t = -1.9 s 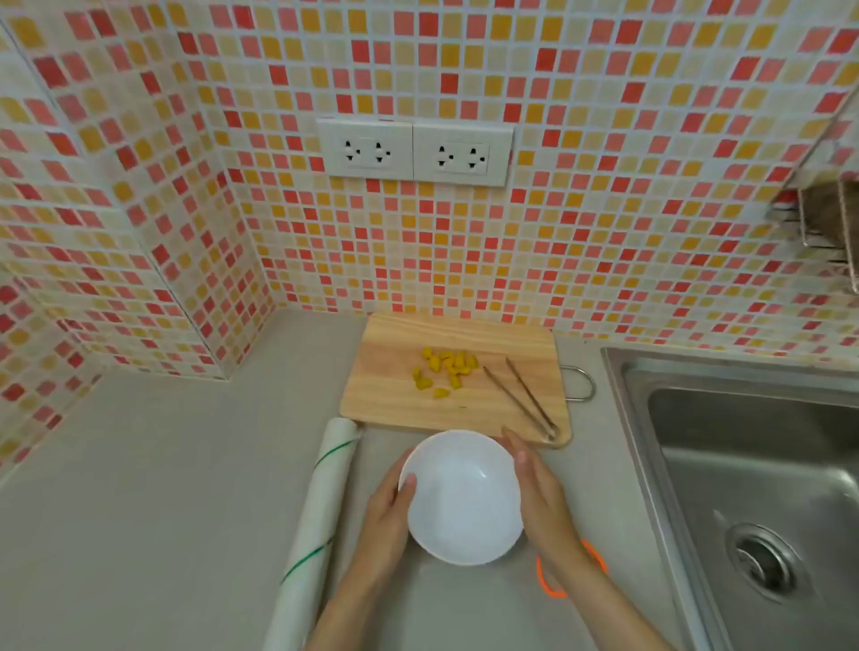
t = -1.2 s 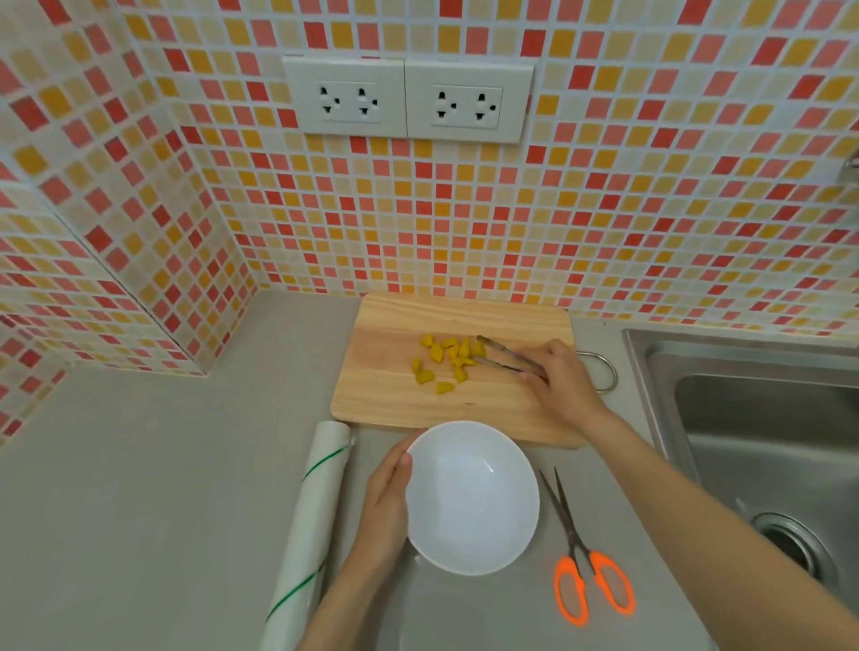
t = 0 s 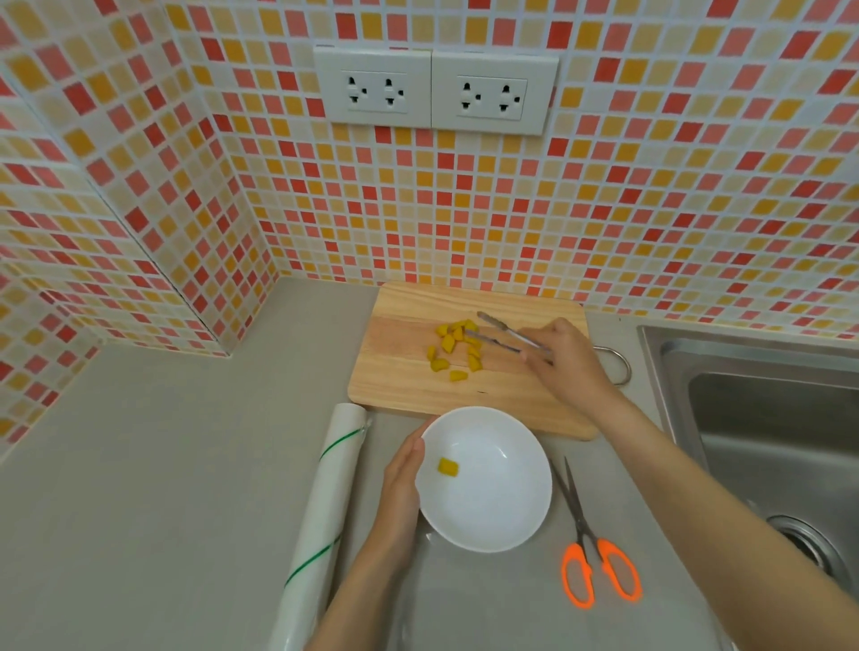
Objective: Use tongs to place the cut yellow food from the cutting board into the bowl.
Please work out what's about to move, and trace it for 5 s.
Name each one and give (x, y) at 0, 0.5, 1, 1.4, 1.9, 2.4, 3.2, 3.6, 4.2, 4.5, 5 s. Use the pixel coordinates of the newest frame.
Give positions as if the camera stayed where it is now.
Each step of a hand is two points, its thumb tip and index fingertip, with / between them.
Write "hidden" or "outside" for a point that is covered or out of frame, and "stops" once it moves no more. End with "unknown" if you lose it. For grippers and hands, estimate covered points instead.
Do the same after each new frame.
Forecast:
metal tongs: (517, 341) (488, 337) (509, 426) (512, 372) (525, 399) (496, 364) (508, 402) (519, 351) (476, 353) (485, 365) (493, 390)
yellow food piece: hidden (472, 340) (467, 523) stops
yellow food piece: (474, 362) (474, 362) (474, 362) (474, 362) (491, 382) (492, 524) stops
yellow food piece: (458, 376) (458, 376) (458, 376) (458, 376) (458, 376) (458, 376) (467, 391) (511, 481) stops
left hand: (427, 437)/(448, 423) (423, 439)/(448, 428) (425, 440)/(450, 438) (423, 438)/(447, 434) (423, 436)/(441, 412) (425, 434)/(442, 411) (422, 437)/(446, 417) (423, 436)/(444, 414) (422, 435)/(446, 415) (429, 435)/(450, 417) (420, 433)/(435, 409)
right hand: (522, 351)/(511, 329) (500, 344)/(486, 328) (519, 442)/(502, 413) (523, 386)/(521, 382) (538, 413)/(529, 385) (508, 379)/(498, 357) (517, 414)/(506, 388) (524, 372)/(517, 346) (491, 364)/(482, 354) (500, 381)/(489, 364) (508, 400)/(497, 367)

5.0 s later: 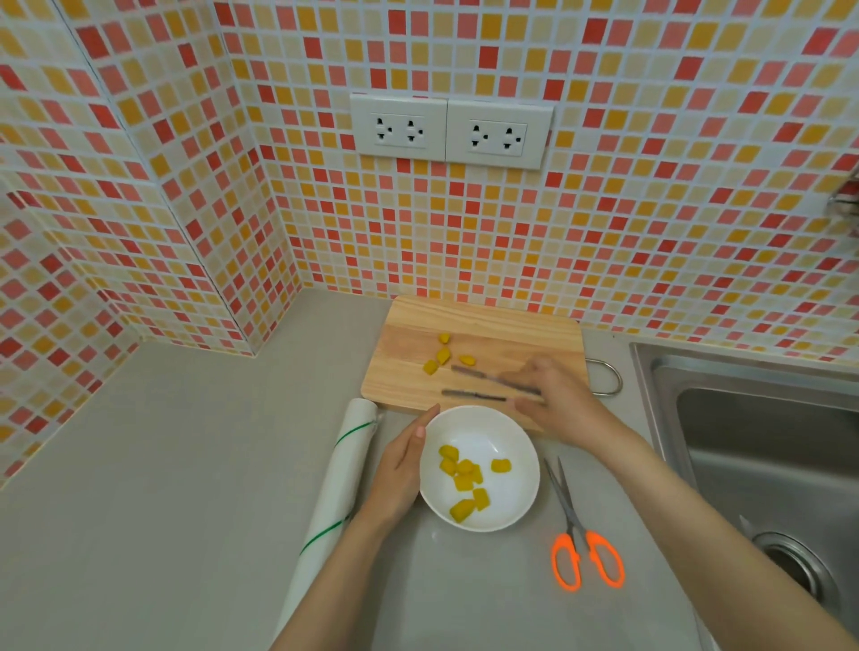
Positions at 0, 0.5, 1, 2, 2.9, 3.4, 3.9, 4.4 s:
metal tongs: (493, 388) (481, 365) (530, 442) (515, 404) (464, 369) (515, 409) (529, 350) (470, 348)
yellow food piece: (467, 360) (467, 360) (467, 360) (472, 395) (479, 456) hidden hidden hidden
yellow food piece: (431, 366) (431, 366) (431, 366) (431, 366) (429, 362) (471, 399) hidden hidden
right hand: (505, 398)/(497, 369) (495, 377)/(490, 361) (542, 455)/(525, 419) (529, 413)/(515, 394) (475, 382)/(465, 372) (526, 420)/(513, 400) (536, 366)/(529, 341) (482, 356)/(475, 352)

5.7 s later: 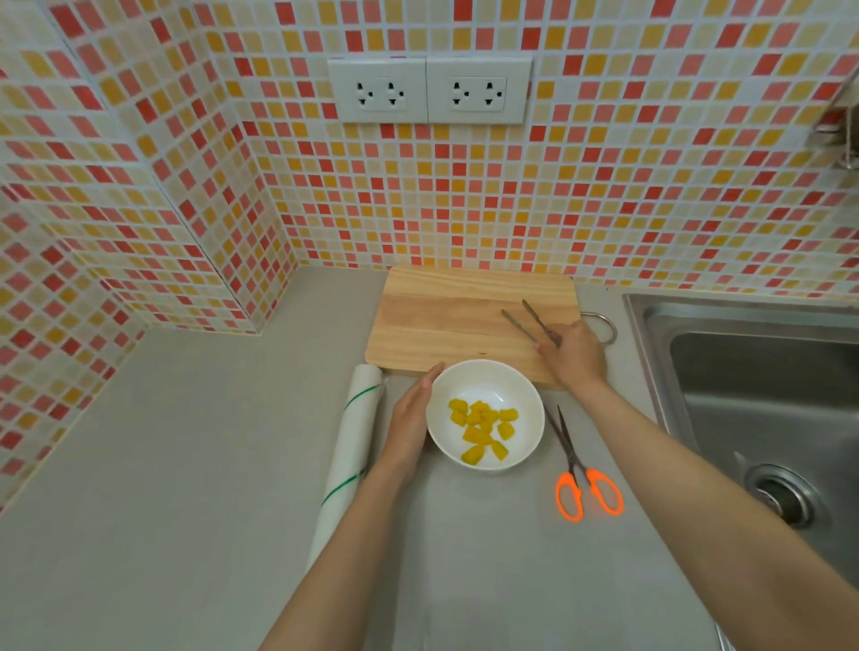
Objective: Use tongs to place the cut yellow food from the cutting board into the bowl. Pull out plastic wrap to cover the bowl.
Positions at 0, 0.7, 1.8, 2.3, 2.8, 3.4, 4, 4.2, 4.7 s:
plastic wrap roll with green stripe: (345, 470) (345, 470) (379, 445) (387, 453) (413, 439) (419, 435) (407, 429) (405, 441) (407, 451)
clear plastic wrap sheet: hidden hidden (405, 456) (426, 435) (472, 433) (492, 428) (487, 422) (487, 424) (485, 432)
left hand: (434, 378)/(451, 365) (323, 468)/(329, 443) (384, 439)/(384, 411) (408, 457)/(398, 423) (426, 408)/(430, 385) (421, 381)/(429, 338) (425, 386)/(432, 345) (424, 393)/(429, 357) (423, 404)/(432, 371)
right hand: (536, 345)/(547, 345) (381, 460)/(372, 458) (417, 394)/(415, 413) (458, 369)/(439, 388) (516, 342)/(496, 352) (562, 356)/(544, 358) (565, 379)/(550, 382) (561, 385)/(549, 389) (528, 392)/(539, 377)

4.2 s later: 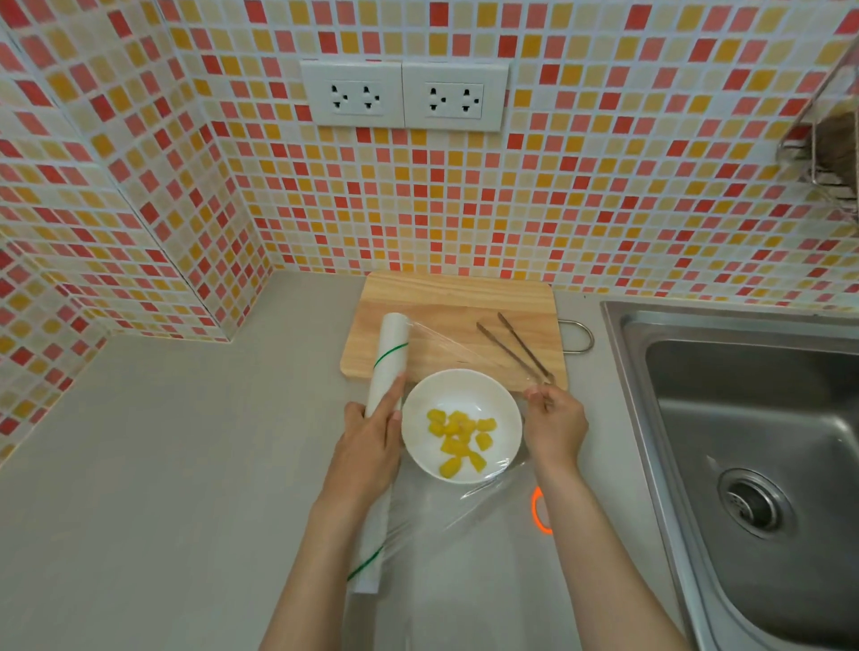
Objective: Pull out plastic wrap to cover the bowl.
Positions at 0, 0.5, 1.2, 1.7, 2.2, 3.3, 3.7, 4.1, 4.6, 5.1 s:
plastic wrap roll with green stripe: (380, 451) (382, 457) (382, 461) (377, 461) (378, 461) (383, 467) (379, 466) (369, 463) (347, 469) (344, 474)
clear plastic wrap sheet: (462, 435) (460, 443) (457, 446) (455, 447) (455, 448) (455, 446) (453, 443) (446, 440) stops
left hand: (397, 404)/(403, 366) (397, 415)/(406, 381) (418, 423)/(404, 381) (421, 427)/(403, 384) (416, 423)/(402, 383) (423, 422)/(399, 383) (423, 423)/(399, 382) (373, 422)/(339, 384) (349, 422)/(347, 404) (352, 422)/(339, 402)
right hand: (537, 393)/(525, 397) (504, 401)/(515, 385) (503, 412)/(494, 410) (517, 353)/(508, 334) (512, 357)/(462, 364) (529, 416)/(503, 400) (464, 478)/(493, 367) (468, 478)/(489, 369) (472, 474)/(485, 368) (478, 467)/(486, 363)

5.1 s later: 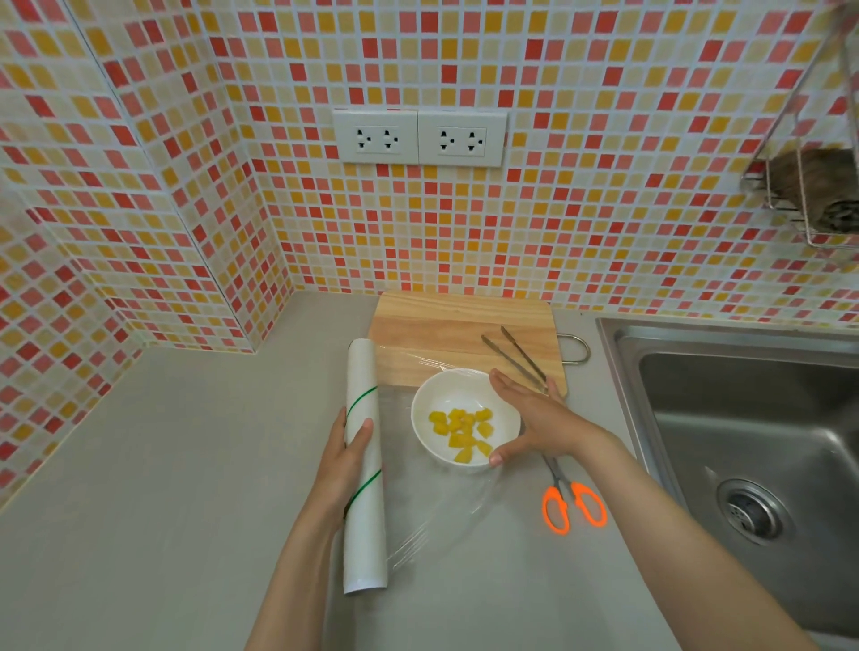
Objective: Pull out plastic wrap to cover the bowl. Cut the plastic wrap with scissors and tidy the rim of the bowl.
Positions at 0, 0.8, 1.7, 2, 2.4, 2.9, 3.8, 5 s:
plastic wrap roll with green stripe: (364, 464) (364, 465) (365, 461) (362, 462) (360, 466) (360, 469) (351, 470) (337, 480)
orange-handled scissors: (561, 482) (562, 480) (465, 598) (428, 561) (419, 546) (400, 521) (369, 473) (364, 392)
left hand: (370, 418)/(357, 402) (368, 419)/(355, 404) (366, 420)/(359, 407) (364, 422)/(358, 408) (363, 425)/(359, 409) (361, 428)/(362, 415) (350, 426)/(361, 418) (339, 432)/(351, 420)
right hand: (485, 459)/(492, 367) (563, 483)/(578, 486) (448, 627)/(459, 610) (402, 576)/(424, 573) (395, 556)/(417, 562) (372, 520)/(404, 538) (346, 459)/(372, 492) (349, 374)/(364, 408)

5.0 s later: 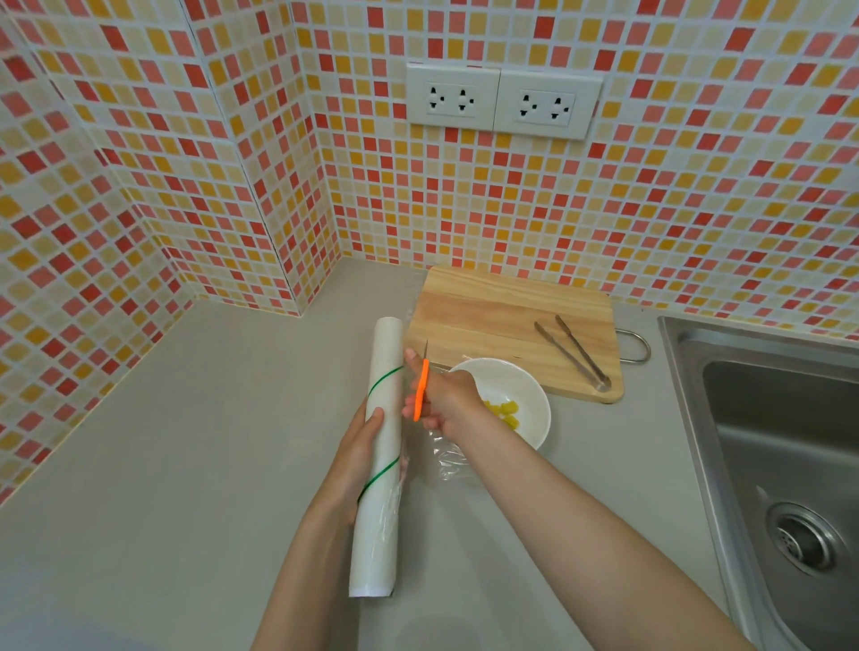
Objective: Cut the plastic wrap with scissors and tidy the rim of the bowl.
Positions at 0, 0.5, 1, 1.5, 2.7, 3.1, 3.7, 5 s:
white bowl: (502, 404) (502, 404) (502, 404) (502, 404) (492, 421) (494, 430) (486, 436) (493, 429)
plastic wrap roll with green stripe: (381, 455) (368, 458) (340, 467) (348, 465) (364, 433) stops
orange-handled scissors: (424, 372) (422, 346) (460, 316) (612, 459) (625, 445) stops
clear plastic wrap sheet: (487, 409) (487, 409) (487, 409) (487, 409) (482, 427) (485, 436) (481, 443) (488, 435)
left hand: (387, 407)/(399, 396) (373, 411)/(384, 402) (348, 439)/(325, 396) (361, 437)/(332, 401) (410, 373)/(433, 393) (444, 364)/(431, 400) (440, 385)/(430, 409) (435, 429)/(436, 404)
right hand: (401, 350)/(414, 386) (399, 324)/(414, 358) (445, 312)/(445, 320) (607, 480)/(620, 460) (540, 404)/(538, 383) (532, 374)/(518, 352) (538, 379)/(501, 386) (568, 422)/(535, 402)

